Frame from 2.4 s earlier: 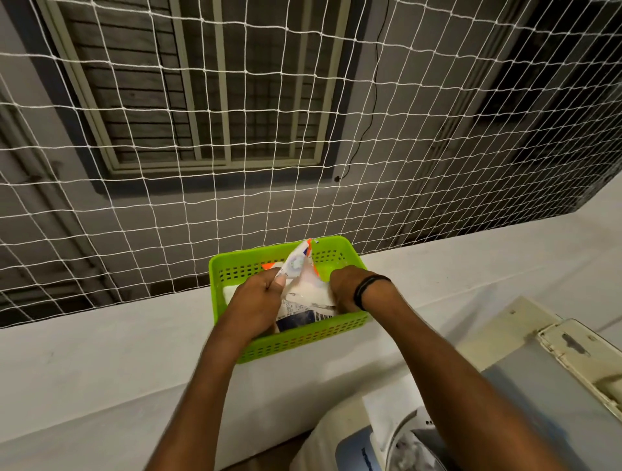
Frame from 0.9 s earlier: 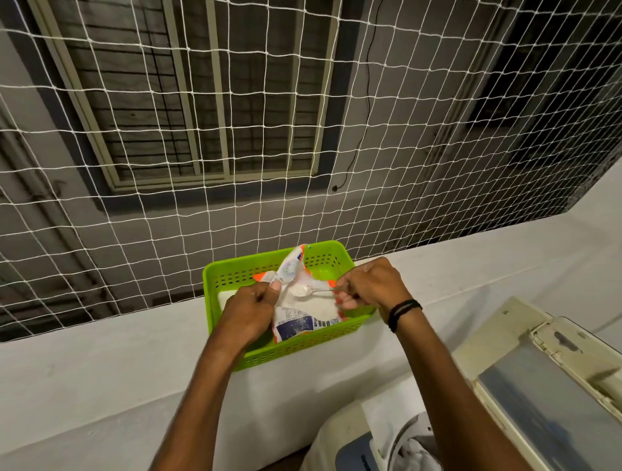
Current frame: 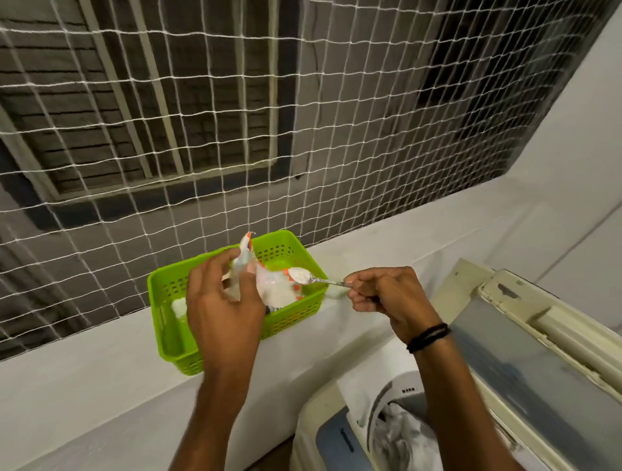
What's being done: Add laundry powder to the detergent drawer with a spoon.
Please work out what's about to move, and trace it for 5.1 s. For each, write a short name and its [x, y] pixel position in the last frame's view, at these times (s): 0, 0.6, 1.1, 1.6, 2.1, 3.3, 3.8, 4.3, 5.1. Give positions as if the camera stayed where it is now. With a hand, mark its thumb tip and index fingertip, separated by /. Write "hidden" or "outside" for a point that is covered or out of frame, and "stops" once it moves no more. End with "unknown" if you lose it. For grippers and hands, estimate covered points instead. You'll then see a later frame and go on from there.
metal spoon: [323, 281] [497, 387] [512, 448] [509, 451] [471, 365] [258, 295] [278, 283] [330, 285] [525, 445]
left hand: [245, 265]/[237, 250] [431, 357]/[435, 348] [444, 420]/[455, 417] [438, 421]/[446, 415] [420, 355]/[426, 350] [231, 312]/[234, 306] [230, 310]/[226, 293] [280, 265]/[280, 247] [461, 400]/[460, 415]
right hand: [362, 291]/[349, 287] [530, 422]/[524, 411] outside/[517, 462] outside [489, 389]/[481, 383] [273, 276]/[268, 284] [307, 270]/[305, 269] [377, 297]/[364, 291] outside/[542, 468]

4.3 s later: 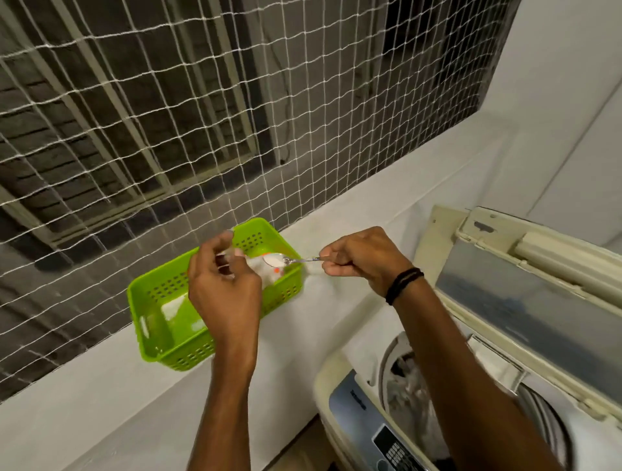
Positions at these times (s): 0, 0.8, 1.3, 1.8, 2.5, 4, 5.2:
metal spoon: [296, 260] [527, 369] [518, 370] [514, 373] [460, 322] [240, 278] [299, 256]
left hand: [237, 253]/[233, 235] [462, 341]/[464, 355] [469, 359]/[471, 359] [473, 358]/[469, 363] [432, 305]/[439, 304] [222, 310]/[223, 304] [237, 262]/[235, 243]
right hand: [344, 262]/[331, 259] [549, 396]/[546, 386] [534, 396]/[527, 388] [523, 401]/[519, 390] [487, 333]/[478, 336] [247, 259]/[245, 265] [340, 248]/[331, 247]

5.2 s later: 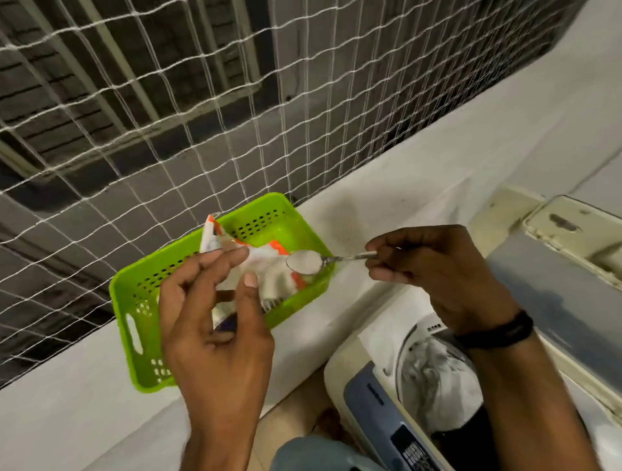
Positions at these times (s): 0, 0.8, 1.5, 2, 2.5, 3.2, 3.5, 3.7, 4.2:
metal spoon: [334, 259] [574, 379] [558, 384] [536, 357] [376, 254] [243, 271] [259, 284] [254, 281] [281, 259]
left hand: [255, 279]/[253, 257] [483, 357]/[487, 370] [499, 368]/[507, 370] [492, 333]/[502, 333] [304, 272]/[308, 260] [221, 314]/[213, 277] [219, 317]/[218, 275] [222, 317]/[217, 277] [210, 292]/[194, 250]
right hand: [391, 254]/[379, 253] [599, 402]/[594, 402] [565, 410]/[567, 391] [553, 384]/[553, 376] [426, 276]/[419, 265] [259, 253]/[256, 250] [261, 261]/[269, 267] [273, 257]/[273, 263] [333, 241]/[319, 246]

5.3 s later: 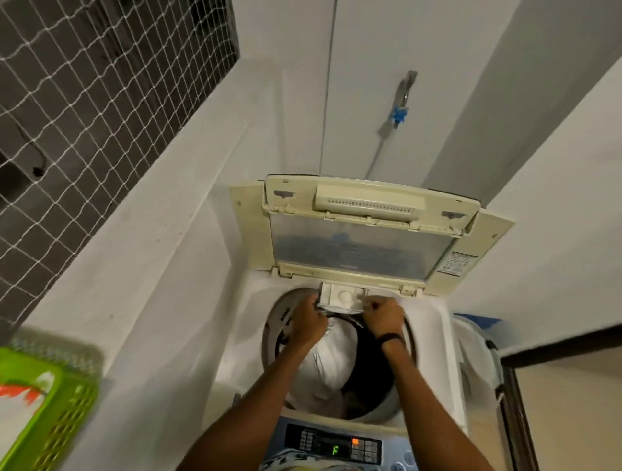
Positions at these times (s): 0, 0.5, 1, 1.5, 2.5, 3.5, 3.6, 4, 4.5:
metal spoon: [358, 300] [358, 300] [269, 284] [28, 386] outside outside outside [60, 357] [334, 277]
left hand: [321, 315]/[326, 300] [323, 325]/[321, 300] [243, 303]/[233, 281] outside outside outside outside outside [255, 317]/[254, 306]
right hand: [368, 312]/[362, 310] [371, 314]/[366, 304] [302, 294]/[298, 287] [93, 349]/[78, 347] outside [14, 367]/[12, 369] [22, 366]/[10, 374] [141, 318]/[117, 322] [372, 285]/[363, 279]

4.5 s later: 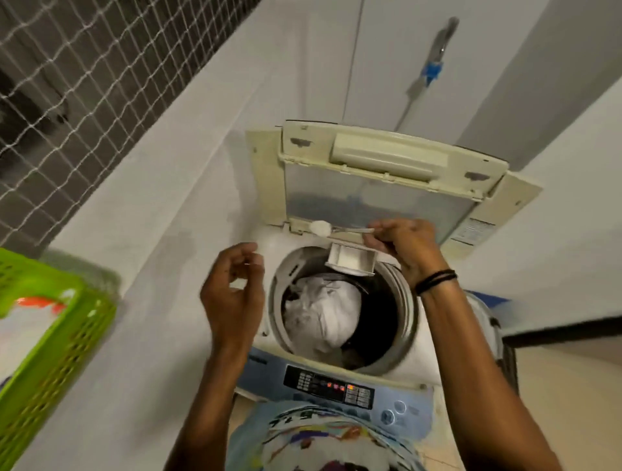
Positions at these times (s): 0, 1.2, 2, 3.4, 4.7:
metal spoon: [343, 230] [366, 261] [360, 266] [38, 296] outside
left hand: [262, 257]/[261, 247] [334, 275]/[325, 259] [343, 279]/[338, 264] outside outside
right hand: [381, 241]/[373, 233] [379, 281]/[371, 264] [374, 285]/[369, 274] [91, 274]/[75, 273] [38, 288]/[21, 296]

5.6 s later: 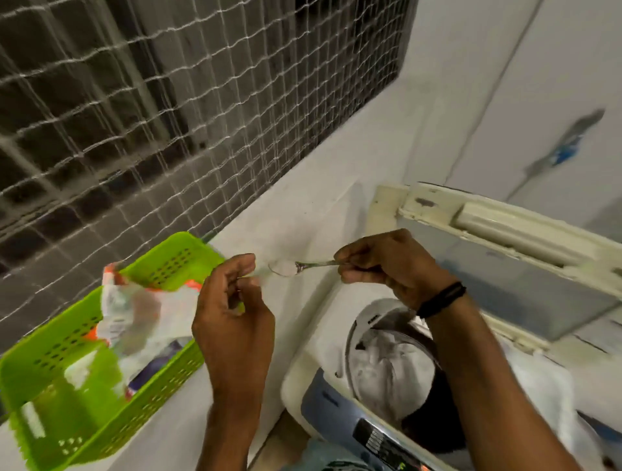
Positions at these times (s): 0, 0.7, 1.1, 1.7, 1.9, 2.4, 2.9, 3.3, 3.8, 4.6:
metal spoon: [307, 265] [468, 327] [464, 332] [447, 316] [417, 286] [233, 283] [199, 303] [176, 339] [159, 321] [184, 302]
left hand: [253, 279]/[257, 259] [425, 319]/[427, 311] [436, 332]/[432, 319] [415, 306]/[411, 287] [392, 284]/[389, 266] [155, 319]/[153, 299] [136, 378]/[146, 336] [130, 386]/[141, 377] [125, 385]/[136, 378] [133, 355]/[132, 344]
right hand: [367, 269]/[350, 264] [485, 344]/[477, 339] [473, 361]/[471, 340] [468, 337]/[470, 329] [443, 312]/[440, 303] [274, 275]/[262, 269] [184, 260]/[208, 250] [185, 303]/[197, 301] [189, 285]/[189, 296] [235, 276]/[218, 277]

